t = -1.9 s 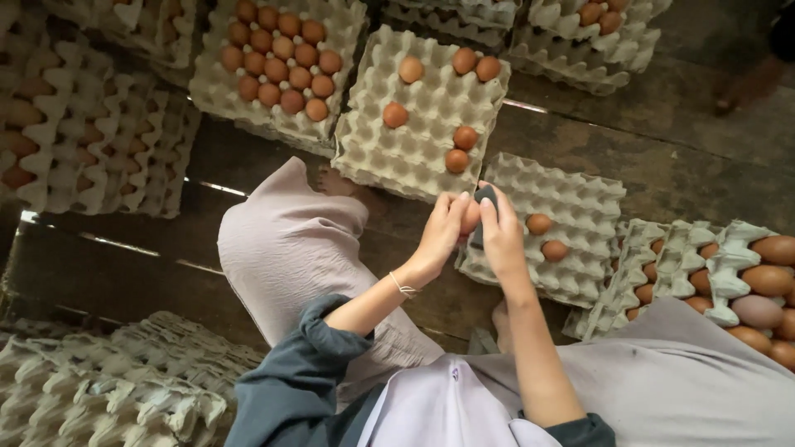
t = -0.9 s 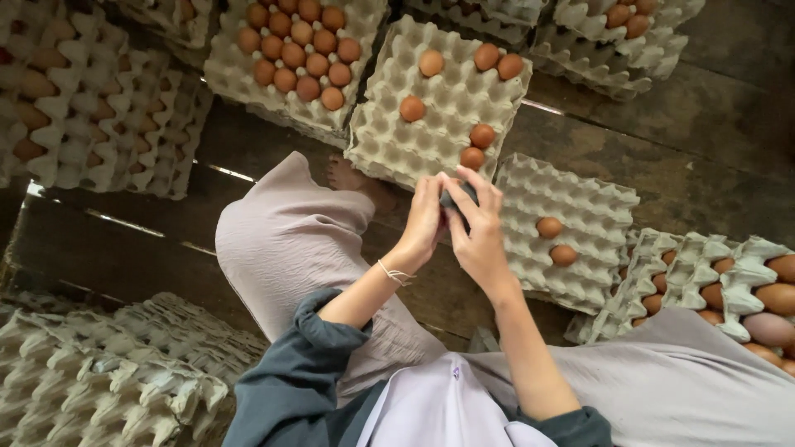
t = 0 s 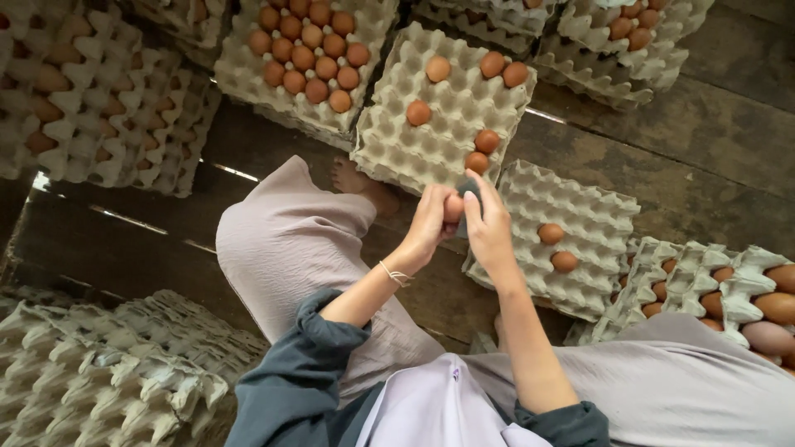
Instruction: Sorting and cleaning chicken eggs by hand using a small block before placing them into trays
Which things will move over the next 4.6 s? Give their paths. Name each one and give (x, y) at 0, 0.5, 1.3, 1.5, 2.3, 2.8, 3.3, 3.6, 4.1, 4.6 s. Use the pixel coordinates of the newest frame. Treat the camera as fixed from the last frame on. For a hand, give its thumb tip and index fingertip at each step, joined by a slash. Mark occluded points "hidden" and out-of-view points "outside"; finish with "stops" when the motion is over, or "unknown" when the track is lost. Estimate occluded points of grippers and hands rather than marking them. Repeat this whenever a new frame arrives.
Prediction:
small dark gray block: (468, 192) (465, 197) (480, 189) (479, 189) (476, 196) (486, 188) (481, 196) (492, 188) (490, 202) (538, 225)
light brown egg: (453, 209) (451, 205) (466, 210) (461, 196) (460, 204) (467, 204) (469, 200) (471, 198) (485, 194) (502, 191)
left hand: (448, 182)/(454, 195) (448, 178)/(459, 195) (466, 188)/(464, 197) (459, 176)/(453, 183) (461, 180)/(465, 183) (464, 186)/(465, 190) (464, 171)/(469, 181) (471, 172)/(471, 184) (480, 174)/(480, 191) (504, 163)/(514, 180)
right hand: (466, 194)/(466, 168) (462, 200)/(462, 170) (479, 195)/(478, 168) (474, 198)/(477, 172) (470, 201)/(472, 171) (482, 196)/(481, 174) (470, 198)/(474, 166) (487, 190)/(488, 164) (488, 203)/(486, 177) (540, 217)/(531, 193)

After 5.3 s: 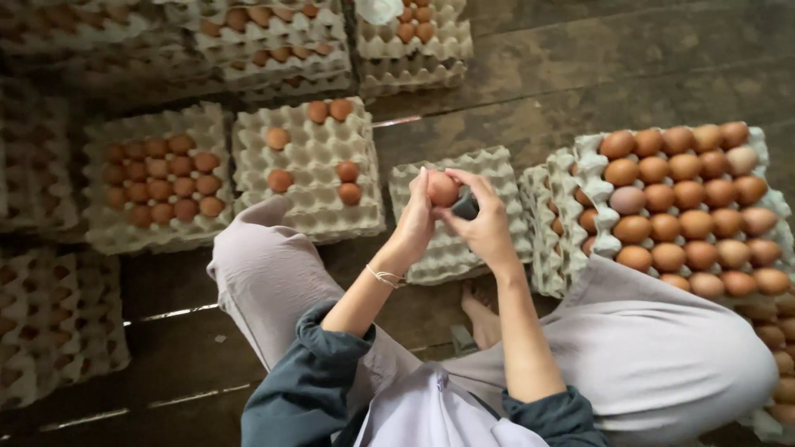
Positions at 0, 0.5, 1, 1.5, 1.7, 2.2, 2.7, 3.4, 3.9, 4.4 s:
small dark gray block: (466, 205) (514, 189) (470, 196) (504, 187) (501, 188) (474, 199) (422, 172) (315, 184) (292, 182) (330, 180)
light brown egg: (441, 189) (497, 182) (483, 194) (472, 205) stops
reddish-brown egg: (281, 180) (281, 180) (281, 180) (281, 180) (281, 180) (281, 180) (281, 180) (281, 180) (270, 176) (292, 206)
left hand: (419, 164)/(445, 172) (413, 183)/(419, 183) (398, 194)/(405, 192) (396, 194)/(403, 191) (393, 190)/(401, 187) (386, 194)/(390, 192) (357, 222)/(362, 221) (318, 231)/(318, 227) (313, 218)/(313, 214) (311, 208)/(304, 210)
right hand: (431, 213)/(446, 171) (496, 180)/(500, 176) (460, 207)/(475, 188) (489, 188)/(492, 181) (487, 188)/(490, 182) (466, 205)/(474, 197) (415, 181)/(420, 163) (314, 196)/(306, 174) (294, 191)/(284, 172) (314, 203)/(316, 186)

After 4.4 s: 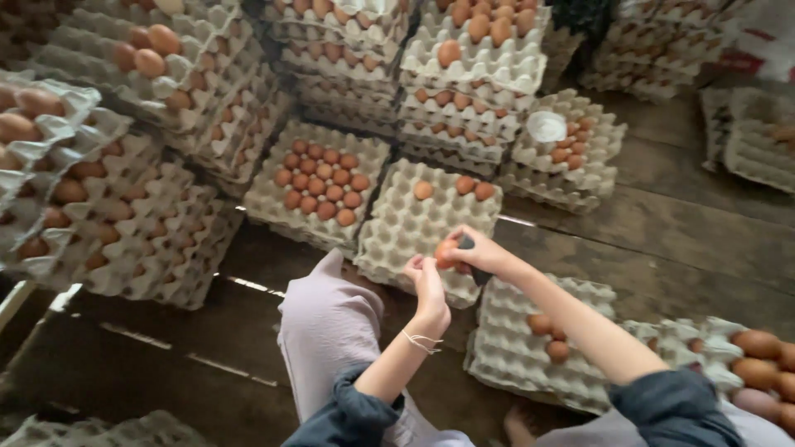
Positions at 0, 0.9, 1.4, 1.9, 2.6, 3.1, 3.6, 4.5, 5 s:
small dark gray block: (463, 243) (556, 245) (546, 242) (533, 247) (555, 235) (562, 233) (536, 251) (515, 249) (524, 234)
reddish-brown egg: (446, 252) (524, 246) (527, 235) (530, 222) (543, 219) (555, 245) (536, 230) (516, 228) (512, 238)
left hand: (434, 258)/(421, 256) (517, 225)/(516, 245) (522, 225)/(527, 246) (508, 214)/(519, 222) (528, 210)/(518, 219) (543, 233)/(537, 237) (517, 226)/(530, 237) (493, 221)/(508, 238) (505, 223)/(494, 228)
right hand: (443, 255)/(446, 242) (545, 237)/(559, 224) (538, 243)/(545, 222) (525, 258)/(532, 231) (546, 241)/(555, 221) (565, 234)/(554, 228) (527, 256)/(532, 233) (508, 253)/(506, 228) (521, 240)/(513, 220)

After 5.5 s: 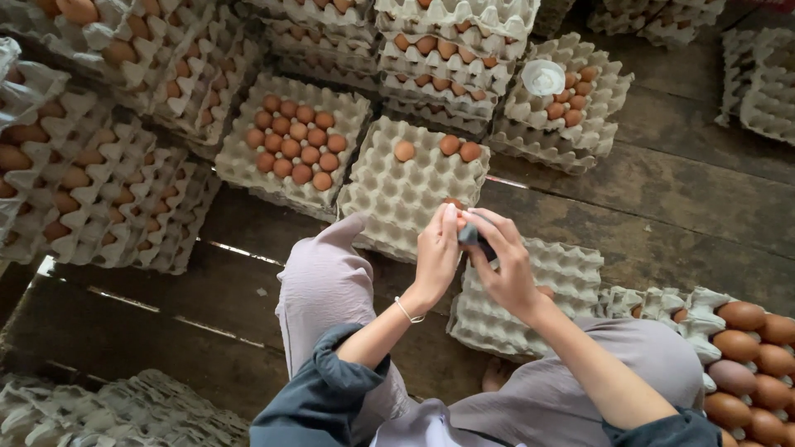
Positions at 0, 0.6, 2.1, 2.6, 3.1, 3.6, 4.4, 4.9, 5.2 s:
small dark gray block: (473, 238) (475, 234) (462, 225) (453, 232) (460, 231) (471, 222) (485, 216) (479, 234) (500, 216)
reddish-brown egg: (458, 222) (447, 219) (446, 235) (444, 235) (442, 235) (454, 234) (470, 234) (473, 231) (475, 230)
left hand: (453, 205)/(471, 219) (457, 197)/(449, 205) (447, 210)/(440, 218) (441, 209)/(448, 230) (442, 203)/(439, 215) (448, 210)/(442, 221) (470, 211)/(469, 215) (469, 202)/(477, 214) (487, 213)/(478, 216)
right hand: (465, 242)/(463, 215) (463, 242)/(467, 208) (453, 237)/(456, 206) (452, 240)/(447, 205) (449, 242)/(455, 208) (465, 226)/(462, 198) (478, 225)/(476, 195) (470, 241)/(474, 209) (492, 221)/(489, 196)

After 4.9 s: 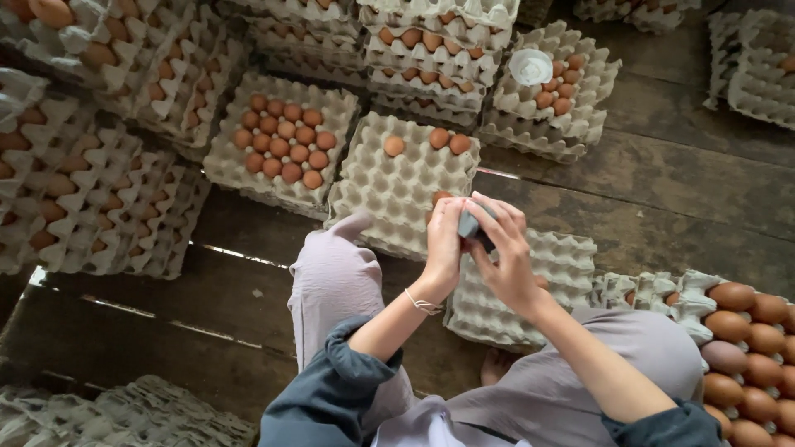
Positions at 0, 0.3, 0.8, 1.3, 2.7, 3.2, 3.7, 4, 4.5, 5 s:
small dark gray block: (472, 227) (493, 208) (478, 224) (482, 210) (479, 223) (470, 229) (480, 219) (472, 220) (477, 214) (473, 225)
reddish-brown egg: (467, 224) (469, 223) (452, 217) (459, 221) (466, 243) (442, 215) (467, 239) (455, 231) (463, 233) (460, 237)
left hand: (461, 195)/(470, 206) (480, 205)/(472, 209) (463, 198)/(465, 204) (464, 207)/(452, 209) (464, 205)/(469, 226) (458, 199)/(454, 199) (465, 209)/(469, 221) (455, 203)/(449, 210) (463, 206)/(456, 214) (455, 203)/(461, 219)
right hand: (463, 234)/(467, 202) (485, 214)/(482, 188) (467, 234)/(475, 199) (478, 218)/(475, 190) (473, 233)/(467, 203) (461, 238)/(465, 204) (477, 230)/(469, 202) (462, 228)/(461, 201) (470, 222)/(463, 198) (468, 233)/(467, 202)

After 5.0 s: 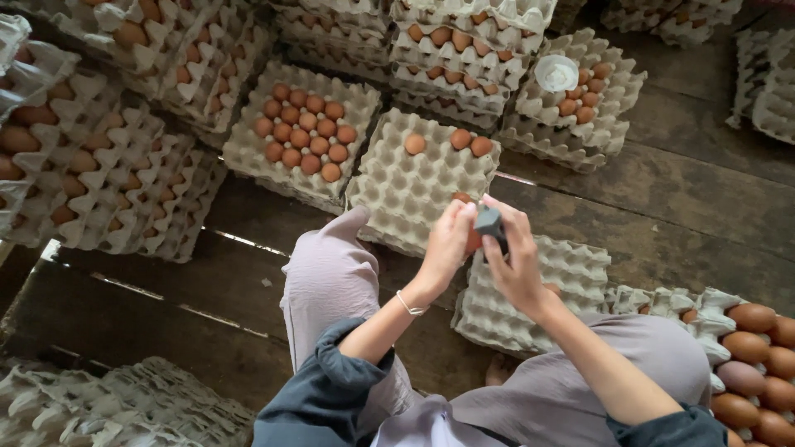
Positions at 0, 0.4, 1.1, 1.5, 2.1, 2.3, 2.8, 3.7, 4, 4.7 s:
reddish-brown egg: (473, 237) (466, 220) (471, 224) (464, 211) (469, 217) (472, 219) (474, 226) (464, 213) (474, 224) (477, 235)
left hand: (471, 203)/(476, 219) (486, 208)/(468, 204) (485, 206)/(470, 202) (454, 188)/(463, 207) (484, 203)/(467, 206) (471, 196)/(477, 208) (486, 210)/(472, 209) (479, 199)/(463, 201) (464, 193)/(481, 222) (478, 201)/(482, 213)
right hand: (484, 233)/(484, 202) (485, 221)/(483, 194) (490, 221)/(487, 196) (466, 239)/(478, 202) (486, 227)/(494, 196) (479, 233)/(488, 199) (494, 229)/(492, 204) (483, 234)/(488, 199) (478, 237)/(486, 200) (484, 231)/(491, 196)

